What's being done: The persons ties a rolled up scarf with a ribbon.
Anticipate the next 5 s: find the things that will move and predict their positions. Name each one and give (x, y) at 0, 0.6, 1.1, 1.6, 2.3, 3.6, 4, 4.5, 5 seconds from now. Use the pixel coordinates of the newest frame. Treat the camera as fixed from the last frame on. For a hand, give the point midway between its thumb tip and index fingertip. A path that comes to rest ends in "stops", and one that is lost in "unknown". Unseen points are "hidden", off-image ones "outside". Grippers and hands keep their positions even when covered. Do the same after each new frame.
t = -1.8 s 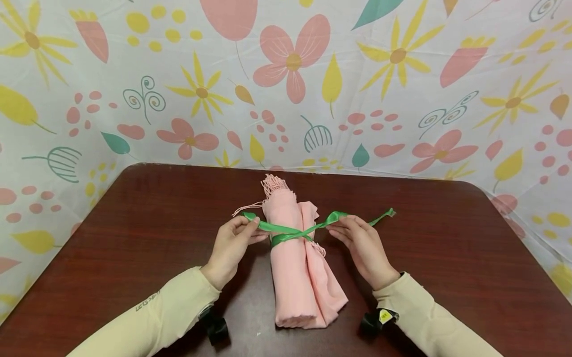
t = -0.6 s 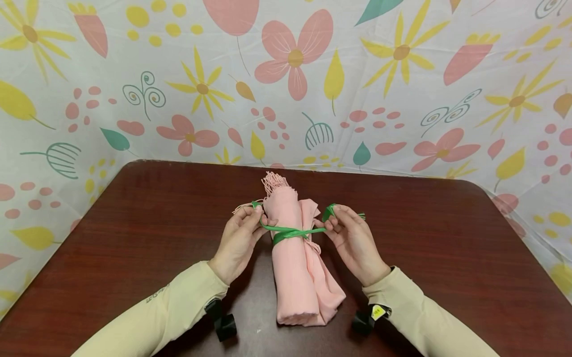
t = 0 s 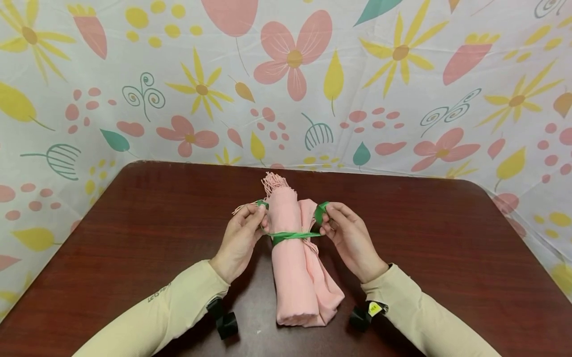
green satin ribbon: (294, 235) (293, 236) (293, 236) (294, 236) (295, 225) stops
left hand: (273, 212) (286, 215) (288, 213) (296, 211) (304, 217) (308, 215) (309, 217) (300, 221) (293, 227)
right hand: (336, 207) (325, 211) (322, 212) (315, 212) (309, 210) (311, 212) stops

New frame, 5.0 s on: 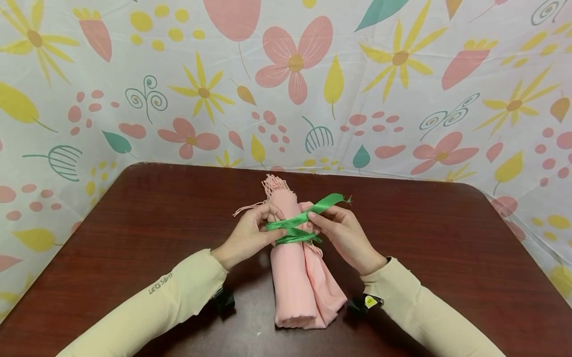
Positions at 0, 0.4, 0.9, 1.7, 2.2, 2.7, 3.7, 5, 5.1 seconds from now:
left hand: (294, 228) (293, 238) (299, 223) (304, 229) (300, 225) (303, 223) (285, 204) (257, 211) (255, 211)
right hand: (315, 213) (314, 212) (314, 211) (307, 216) (308, 217) (312, 216) (311, 217) (322, 222) (324, 221)

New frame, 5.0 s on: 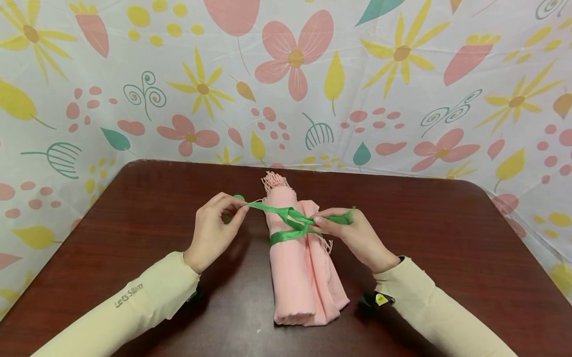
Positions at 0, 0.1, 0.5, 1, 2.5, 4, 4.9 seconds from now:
green satin ribbon: (295, 220) (295, 220) (294, 221) (292, 223) (290, 229) stops
left hand: (257, 208) (254, 209) (247, 215) (236, 221) (204, 232) (197, 236) (205, 239)
right hand: (322, 220) (325, 219) (334, 219) (344, 219) (364, 226) (387, 236) (385, 230)

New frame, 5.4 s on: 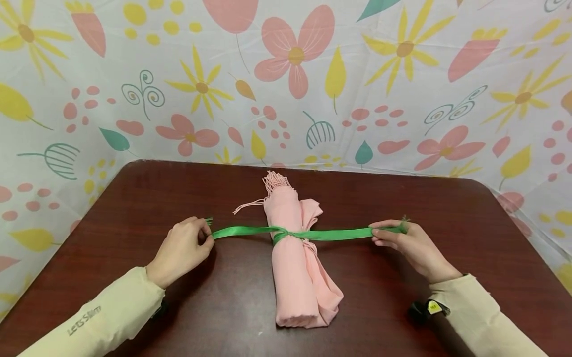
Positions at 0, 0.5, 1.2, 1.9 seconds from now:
left hand: (218, 239) (217, 232) (223, 228) (242, 225)
right hand: (381, 228) (387, 228) (402, 221) (373, 216)

